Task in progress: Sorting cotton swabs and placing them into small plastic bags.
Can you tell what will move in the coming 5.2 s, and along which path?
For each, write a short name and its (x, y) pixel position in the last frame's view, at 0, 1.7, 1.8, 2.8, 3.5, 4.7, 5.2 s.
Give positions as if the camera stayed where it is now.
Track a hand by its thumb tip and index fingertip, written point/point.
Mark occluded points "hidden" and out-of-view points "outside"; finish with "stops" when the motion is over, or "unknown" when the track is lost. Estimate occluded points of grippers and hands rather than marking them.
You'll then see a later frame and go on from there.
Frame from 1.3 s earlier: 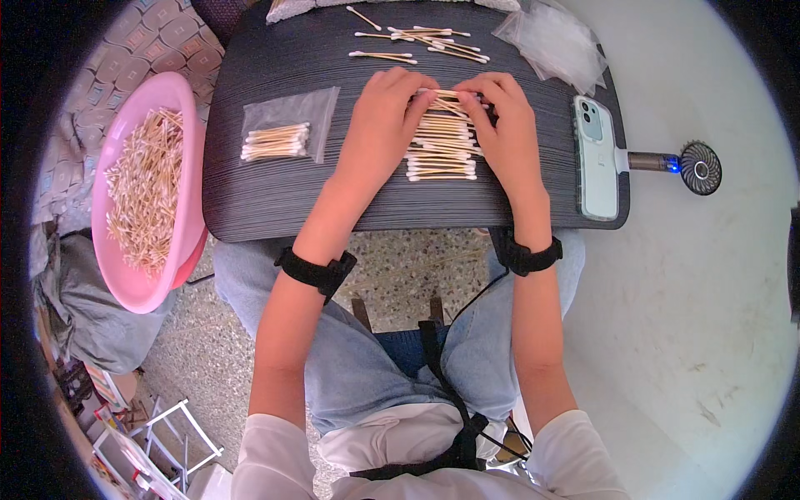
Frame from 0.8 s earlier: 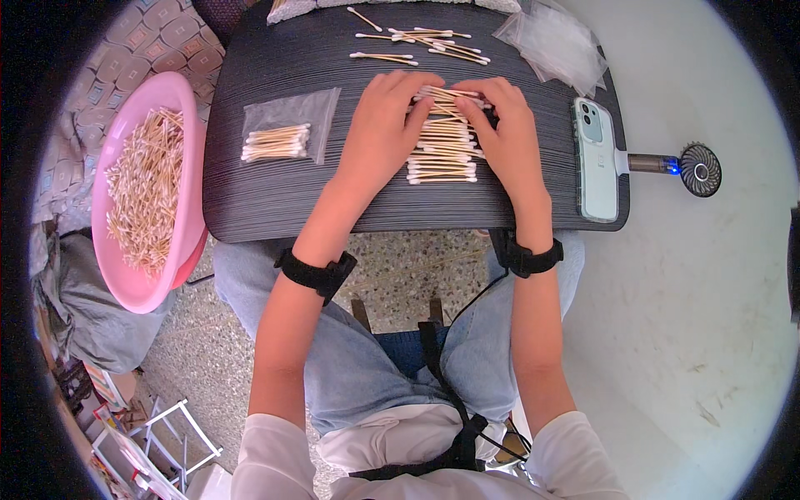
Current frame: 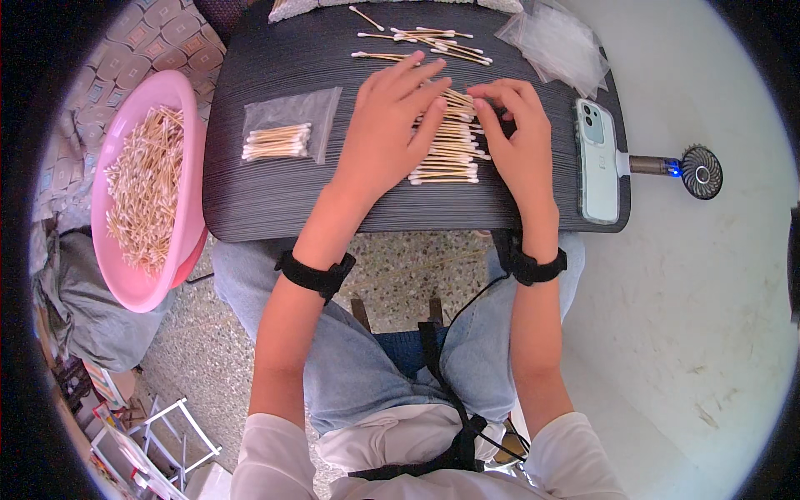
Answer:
left hand: (435, 101)/(445, 77) (452, 120)/(453, 90) unknown
right hand: (478, 104)/(476, 93) (482, 109)/(482, 100) (483, 110)/(482, 100) (485, 97)/(491, 98) (489, 101)/(488, 93) (483, 117)/(481, 101) (472, 129)/(475, 119)

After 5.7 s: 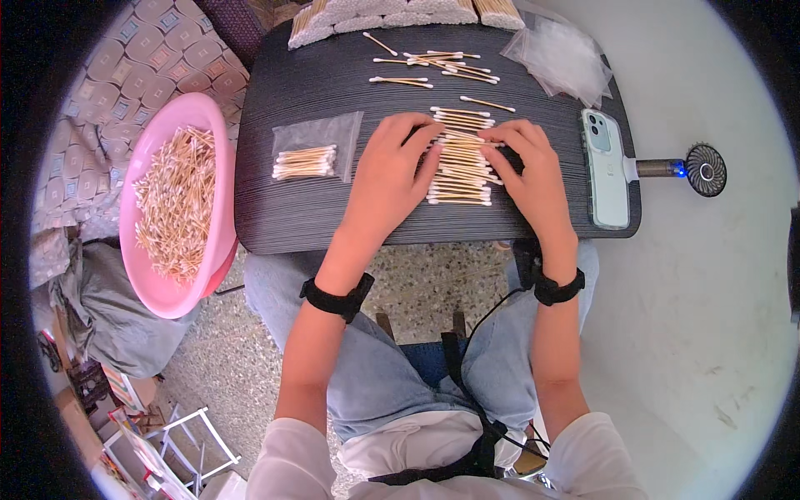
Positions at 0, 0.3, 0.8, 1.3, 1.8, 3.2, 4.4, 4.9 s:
left hand: (437, 149)/(439, 128) (446, 152)/(449, 125) (454, 161)/(459, 128) (453, 162)/(457, 128) (454, 162)/(457, 129) (449, 157)/(453, 118) (442, 98)/(440, 80) (416, 98)/(428, 79)
right hand: (486, 150)/(486, 137) (496, 152)/(496, 138) (496, 149)/(501, 144) (495, 144)/(496, 136) (489, 150)/(494, 142) (485, 140)/(485, 115) (481, 112)/(481, 83) (483, 106)/(481, 78)

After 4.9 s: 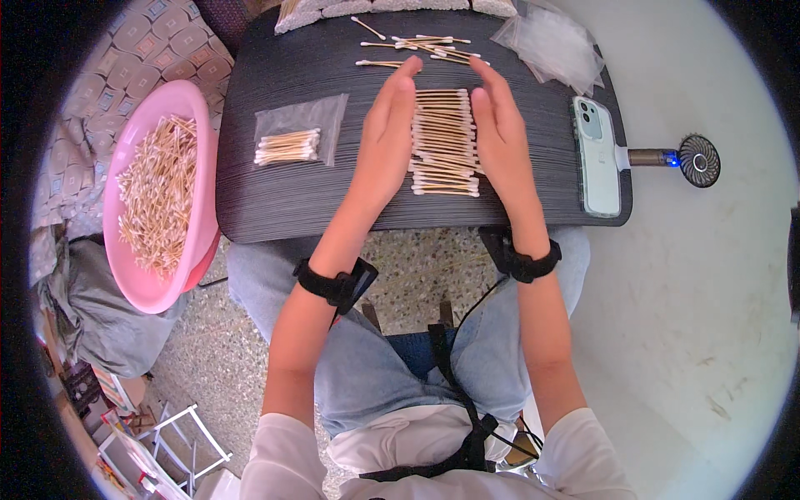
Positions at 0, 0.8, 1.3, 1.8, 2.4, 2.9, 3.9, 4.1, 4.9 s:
left hand: (405, 80)/(417, 63) (440, 144)/(421, 98) (440, 143)/(430, 101) (429, 131)/(421, 99) (429, 129)/(413, 90) (424, 118)/(410, 89) (400, 109)/(390, 76) (438, 152)/(413, 94) (426, 169)/(420, 135)
right hand: (473, 91)/(471, 63) (459, 129)/(464, 99) (472, 118)/(474, 95) (466, 125)/(464, 107) (471, 119)/(475, 90) (465, 114)/(467, 83) (467, 103)/(472, 64) (472, 127)/(483, 81) (463, 144)/(470, 98)

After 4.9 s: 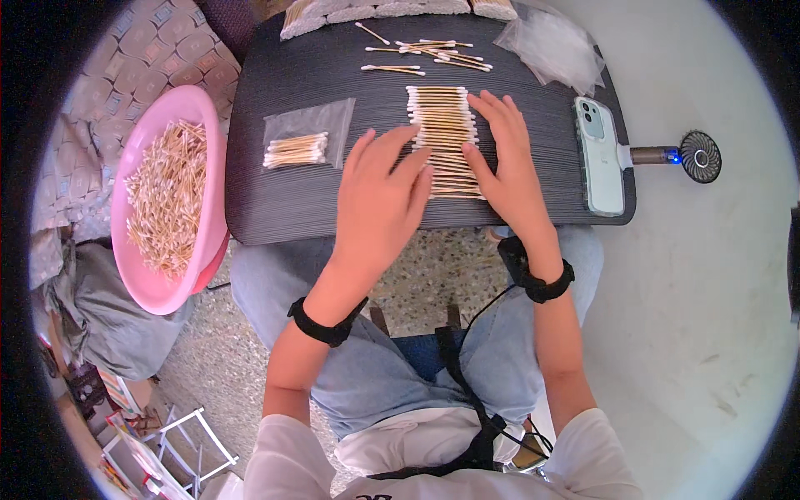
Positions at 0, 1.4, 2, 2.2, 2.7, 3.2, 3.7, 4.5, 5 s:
left hand: (431, 170)/(424, 137) (427, 162)/(437, 137) (427, 164)/(438, 135) (426, 162)/(435, 134) (435, 181)/(450, 146) (432, 164)/(423, 115) (420, 125)/(397, 90) (431, 205)/(436, 155) (433, 195)/(436, 161)
right hand: (467, 144)/(472, 99) (460, 163)/(468, 103) (454, 180)/(459, 111) (449, 192)/(455, 117) (455, 197)/(456, 123) (456, 201)/(458, 122) (459, 135)/(480, 88) (452, 214)/(456, 155) (472, 202)/(454, 157)

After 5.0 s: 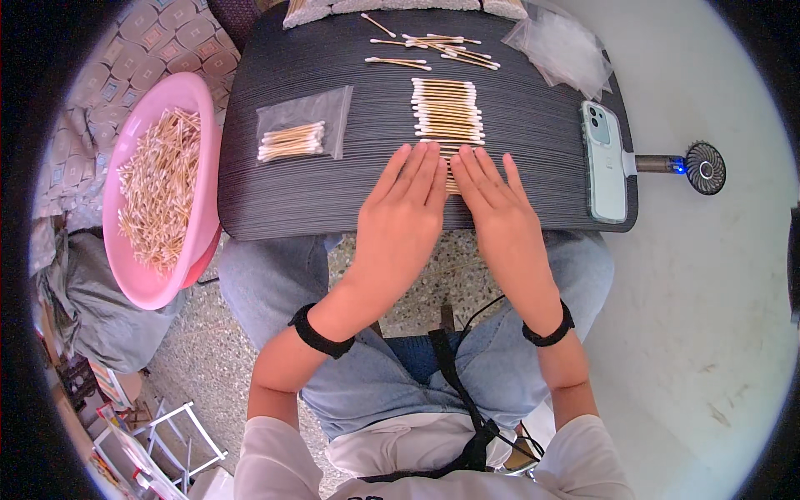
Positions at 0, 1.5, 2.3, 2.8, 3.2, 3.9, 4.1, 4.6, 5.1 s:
bundle of cotton swabs: (450, 170) (455, 173) (455, 182) (457, 180) (455, 180) (436, 160) (439, 162) (416, 161) (421, 143)
left hand: (435, 195)/(439, 160) (431, 193)/(445, 155) (434, 191)/(440, 171) (444, 191)/(446, 164) (450, 187)/(458, 165) (432, 157)/(439, 148) (430, 155)/(433, 144) (412, 148)/(418, 142) (350, 136)/(331, 125)
right hand: (474, 203)/(458, 157) (469, 190)/(462, 161) (455, 190)/(460, 173) (455, 185)/(462, 178) (472, 170)/(462, 184) (452, 162)/(446, 147) (455, 157)/(439, 154) (425, 176)/(428, 162) (434, 157)/(438, 155)

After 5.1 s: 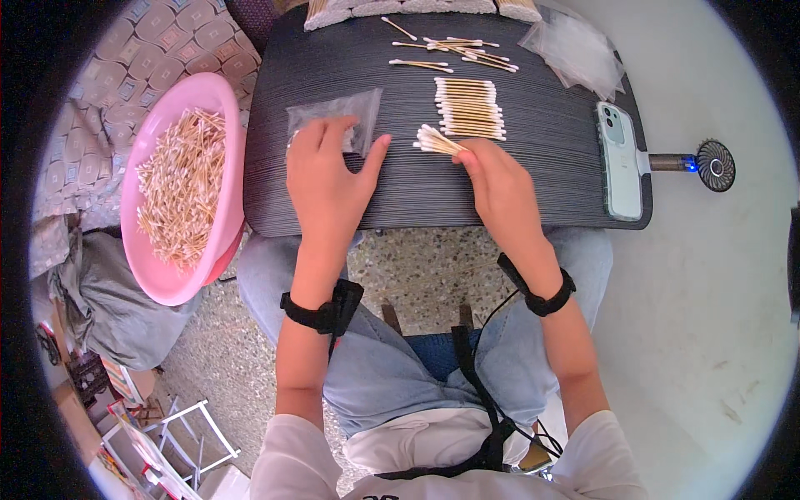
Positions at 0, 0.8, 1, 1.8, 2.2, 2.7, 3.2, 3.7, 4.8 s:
clear zip bag with cotton swabs: (335, 124) (371, 153) (372, 152) (372, 152) (387, 155) (388, 157) (384, 156) (381, 156) (397, 160)
bundle of cotton swabs: (445, 144) (415, 161) (416, 161) (417, 167) (430, 158) (422, 154) (427, 165) hidden (407, 150)
left hand: (376, 136)/(357, 125) (385, 174)/(388, 158) (390, 177)/(389, 160) (378, 158)/(387, 147) (403, 172)/(416, 152) (409, 175)/(426, 153) (410, 178)/(421, 146) (407, 178)/(418, 145) (344, 136)/(330, 103)
right hand: (459, 156)/(462, 155) (428, 174)/(436, 162) (428, 175)/(434, 162) (429, 179)/(439, 174) (451, 156)/(448, 179) (429, 169)/(440, 172) (432, 177)/(440, 158) (426, 171)/(424, 149) (441, 156)/(432, 145)

